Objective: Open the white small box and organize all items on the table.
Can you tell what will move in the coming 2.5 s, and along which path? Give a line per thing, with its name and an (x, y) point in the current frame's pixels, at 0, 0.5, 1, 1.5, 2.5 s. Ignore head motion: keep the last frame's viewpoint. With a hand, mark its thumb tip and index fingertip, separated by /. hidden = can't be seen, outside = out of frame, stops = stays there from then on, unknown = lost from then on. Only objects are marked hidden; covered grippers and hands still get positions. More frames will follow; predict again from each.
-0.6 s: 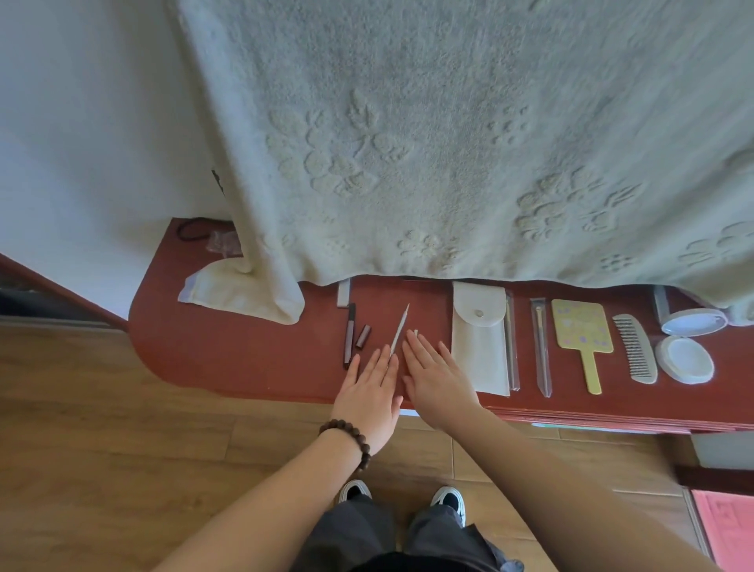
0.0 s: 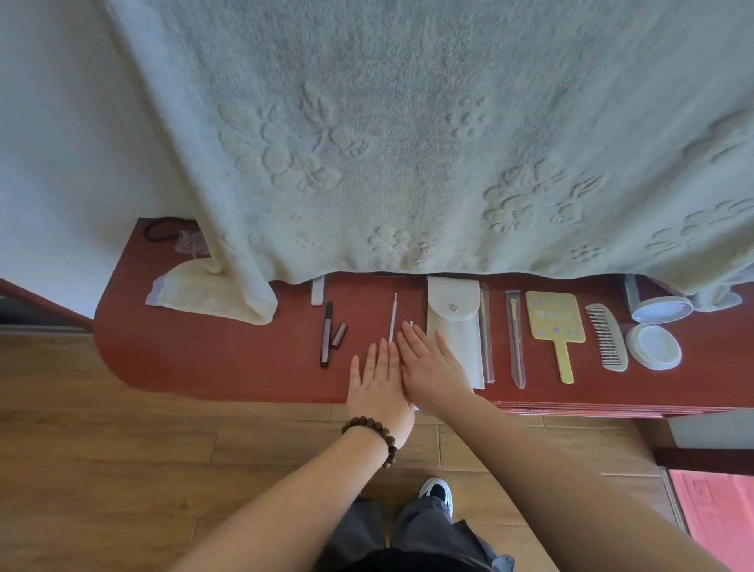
dark makeup pen: (326, 334) (326, 334) (326, 330) (339, 322) (350, 320)
short dark pen cap: (339, 335) (339, 335) (338, 333) (360, 333) (366, 325)
left hand: (412, 385)/(390, 337) (396, 375)/(385, 330) (325, 364)/(315, 325) (327, 359)/(336, 315) (354, 356)/(347, 317)
right hand: (401, 360)/(400, 327) (404, 358)/(398, 321) (336, 355)/(327, 322) (368, 345)/(358, 328) (373, 335)/(372, 300)

